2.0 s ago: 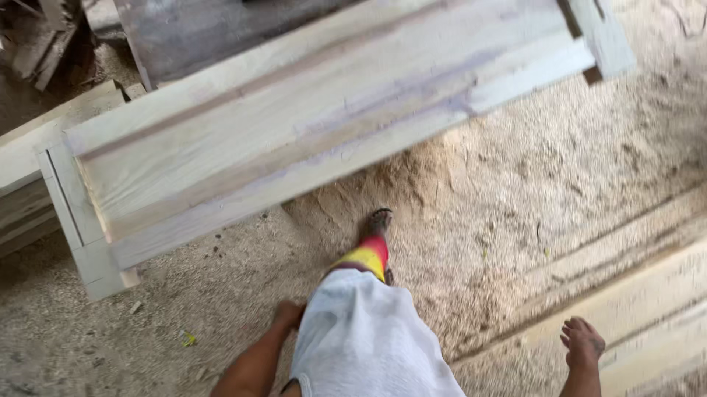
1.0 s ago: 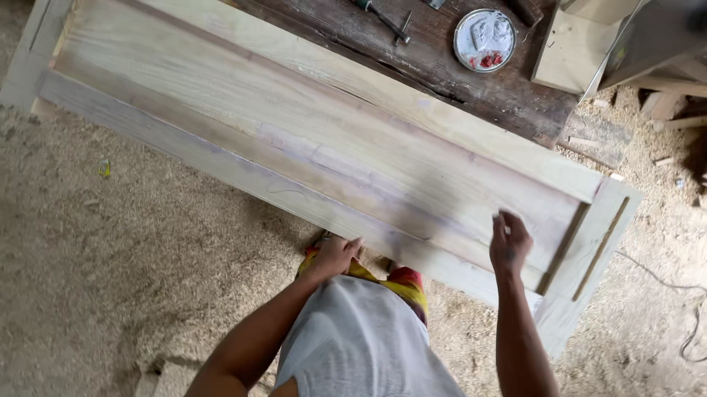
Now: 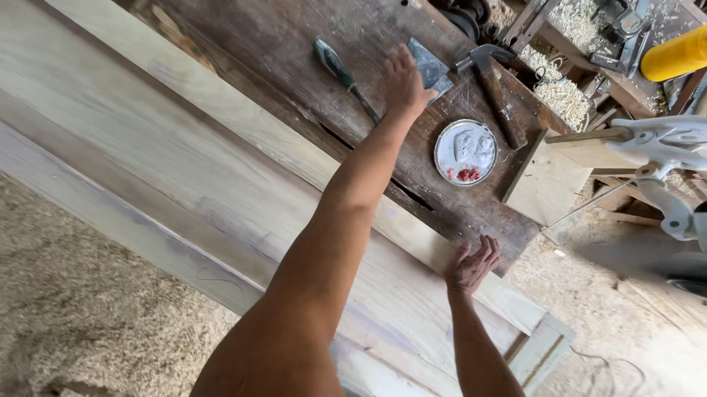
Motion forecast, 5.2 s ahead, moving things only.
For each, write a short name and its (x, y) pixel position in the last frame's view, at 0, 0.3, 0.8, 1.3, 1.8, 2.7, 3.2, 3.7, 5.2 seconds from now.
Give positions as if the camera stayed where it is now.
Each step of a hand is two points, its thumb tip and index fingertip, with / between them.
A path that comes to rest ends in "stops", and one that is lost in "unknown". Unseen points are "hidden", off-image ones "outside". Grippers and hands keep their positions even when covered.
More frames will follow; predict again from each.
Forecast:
dark metal scraper blade: (426, 63) (432, 65) (411, 155) outside outside outside outside outside outside
pale putty-stained metal scraper blade: (440, 86) (444, 84) (440, 180) outside outside outside outside outside outside
left hand: (432, 93)/(400, 46) (432, 95)/(404, 55) (395, 150)/(383, 136) outside outside outside outside outside outside
right hand: (467, 241)/(482, 235) (467, 240)/(482, 235) (471, 237)/(487, 231) outside outside outside outside outside outside

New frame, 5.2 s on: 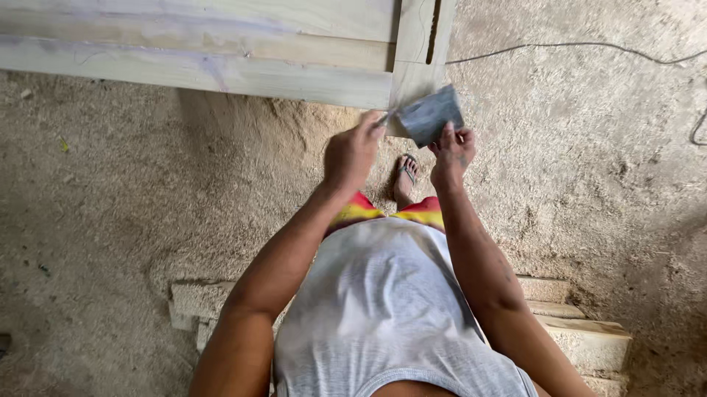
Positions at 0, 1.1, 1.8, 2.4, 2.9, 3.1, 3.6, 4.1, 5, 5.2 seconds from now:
dark metal scraper blade: (383, 119) (391, 124) (415, 99) (351, 99) (285, 100) (286, 109) (301, 95) (307, 99) (424, 96) (420, 101)
pale putty-stained metal scraper blade: (431, 116) (420, 114) (453, 182) (448, 165) (342, 116) (335, 117) (341, 128) (366, 166) (414, 238) (420, 230)
left hand: (380, 138)/(377, 125) (416, 140)/(424, 120) (408, 85)/(406, 75) (274, 111)/(271, 88) (295, 130)/(307, 109) (306, 133)/(317, 114) (315, 122)/(327, 104) (309, 130)/(329, 117) (425, 137)/(429, 133) (430, 137)/(424, 133)
right hand: (449, 129)/(452, 135) (431, 133)/(432, 124) (470, 186)/(470, 180) (454, 185)/(455, 183) (340, 137)/(338, 136) (327, 134)/(324, 135) (331, 135)/(324, 141) (307, 133)/(304, 136) (412, 257)/(426, 259) (417, 247)/(423, 247)

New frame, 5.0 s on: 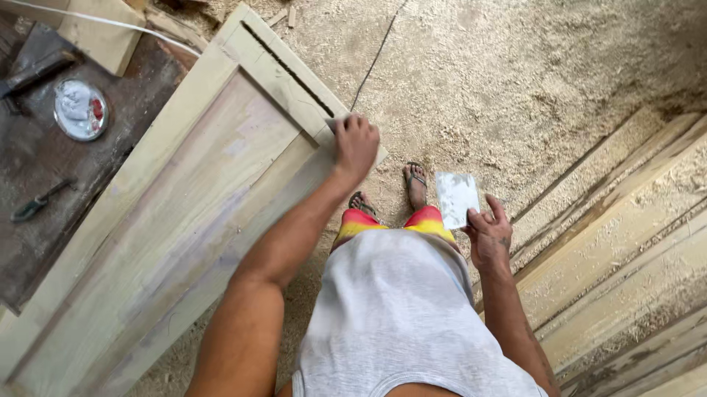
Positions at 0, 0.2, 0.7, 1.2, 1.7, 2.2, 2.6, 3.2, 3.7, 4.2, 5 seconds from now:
dark metal scraper blade: (334, 125) (336, 130) (341, 143) (346, 155) (348, 131) (365, 124) (346, 177) (331, 197) (345, 171) (343, 171) (335, 164)
pale putty-stained metal scraper blade: (456, 198) (453, 188) (390, 164) (381, 143) (388, 151) (389, 213) (423, 191) (352, 175) (273, 205) (304, 197) (309, 179)
left hand: (369, 141)/(367, 135) (374, 132)/(368, 135) (346, 141)/(363, 121) (373, 180)/(373, 157) (372, 171)/(375, 154) (367, 117)/(354, 115) (343, 172)/(346, 168) (323, 207)/(325, 201) (279, 216)/(277, 206) (320, 214)/(330, 198) (325, 196)/(336, 183)
right hand: (471, 212)/(484, 198) (465, 201)/(471, 194) (397, 177)/(398, 178) (377, 168)/(376, 169) (377, 169)/(377, 171) (396, 226)/(397, 221) (420, 212)/(414, 212) (347, 214)/(348, 209) (354, 189)/(361, 183) (344, 196)/(348, 199) (339, 198)/(343, 197)

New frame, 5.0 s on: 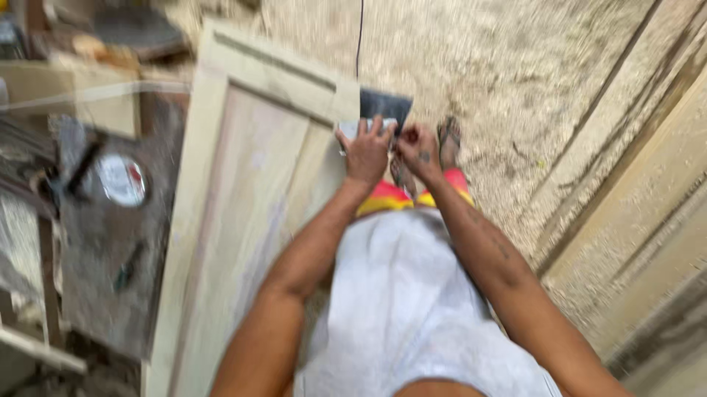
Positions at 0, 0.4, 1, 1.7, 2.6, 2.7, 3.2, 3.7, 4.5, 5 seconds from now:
dark metal scraper blade: (386, 109) (399, 106) (401, 117) (396, 105) (385, 102) (405, 114) (393, 125) (398, 110) (403, 99) (400, 104)
pale putty-stained metal scraper blade: (362, 130) (369, 132) (347, 110) (361, 133) (366, 122) (372, 101) (350, 122) (368, 128) (362, 124) (364, 119)
left hand: (382, 143)/(391, 127) (391, 134)/(393, 116) (378, 114)/(384, 98) (389, 135)/(398, 122) (395, 130)/(404, 114) (394, 105)/(405, 89) (356, 102)/(342, 107) (388, 138)/(393, 122) (390, 132)/(396, 113) (385, 133)/(396, 111)
right hand: (397, 144)/(402, 142) (403, 131)/(416, 108) (404, 141)/(422, 112) (407, 136)/(419, 107) (403, 135)/(405, 132) (402, 140)/(403, 139) (407, 133)/(408, 128) (411, 130)/(412, 136) (410, 126)/(416, 132) (406, 126)/(409, 130)

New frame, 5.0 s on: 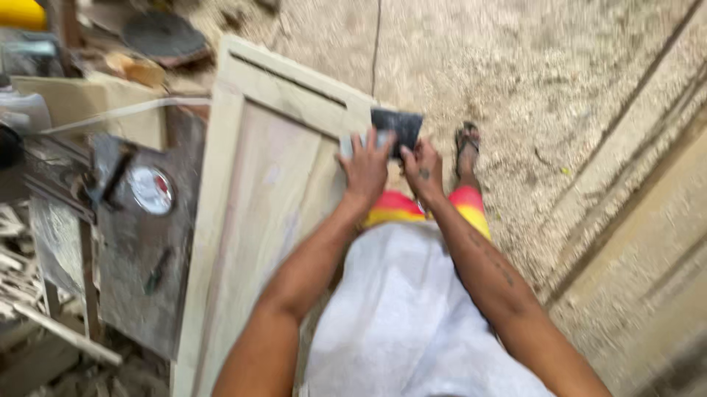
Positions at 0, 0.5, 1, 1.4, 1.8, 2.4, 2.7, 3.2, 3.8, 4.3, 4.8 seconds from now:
dark metal scraper blade: (398, 129) (394, 135) (399, 144) (402, 140) (403, 128) (415, 144) (470, 165) (447, 171) (410, 151) (410, 148) (411, 163)
pale putty-stained metal scraper blade: (362, 144) (363, 146) (355, 143) (364, 152) (362, 148) (361, 135) (360, 128) (374, 137) (361, 142) (369, 153) (369, 162)
left hand: (384, 157)/(393, 136) (396, 151)/(390, 138) (391, 146)/(387, 135) (392, 148)/(388, 139) (395, 163)/(391, 149) (353, 96)/(356, 67) (359, 118)/(352, 119) (367, 116)/(362, 119) (374, 158)/(387, 144) (405, 158)/(400, 142) (398, 162)/(397, 147)
right hand: (403, 149)/(407, 153) (398, 154)/(402, 157) (399, 160)/(407, 161) (404, 156)/(411, 163) (406, 155)/(410, 158) (419, 168)/(420, 164) (486, 181)/(486, 175) (470, 188)/(467, 177) (415, 170)/(420, 174) (416, 158)/(421, 156) (412, 129)/(415, 126)

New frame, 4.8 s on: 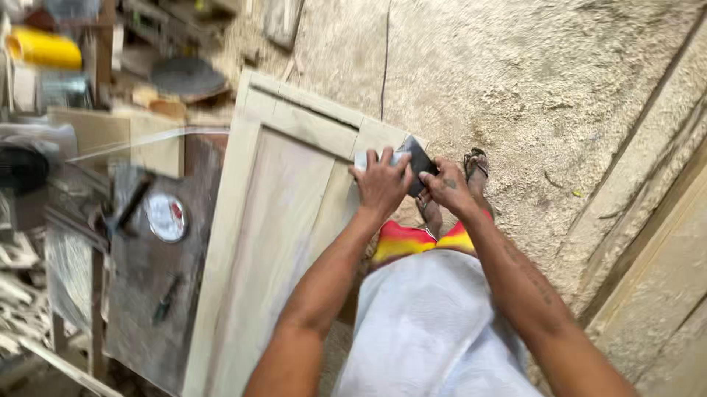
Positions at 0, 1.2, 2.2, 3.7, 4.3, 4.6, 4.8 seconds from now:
dark metal scraper blade: (418, 163) (425, 155) (422, 137) (390, 135) (390, 141) (397, 173) (402, 195)
pale putty-stained metal scraper blade: (376, 161) (380, 145) (380, 145) (373, 145) (371, 153) (375, 139) (379, 113)
left hand: (405, 161)/(404, 147) (408, 161)/(409, 143) (414, 162)/(413, 144) (410, 140)/(406, 127) (409, 153)/(405, 140) (414, 153)/(409, 134) (397, 125)/(409, 107)
right hand: (419, 128)/(422, 126) (423, 154)/(434, 146) (422, 149)/(431, 147) (408, 165)/(401, 164) (410, 164)/(408, 179) (406, 173)/(407, 193) (422, 203)/(426, 216)

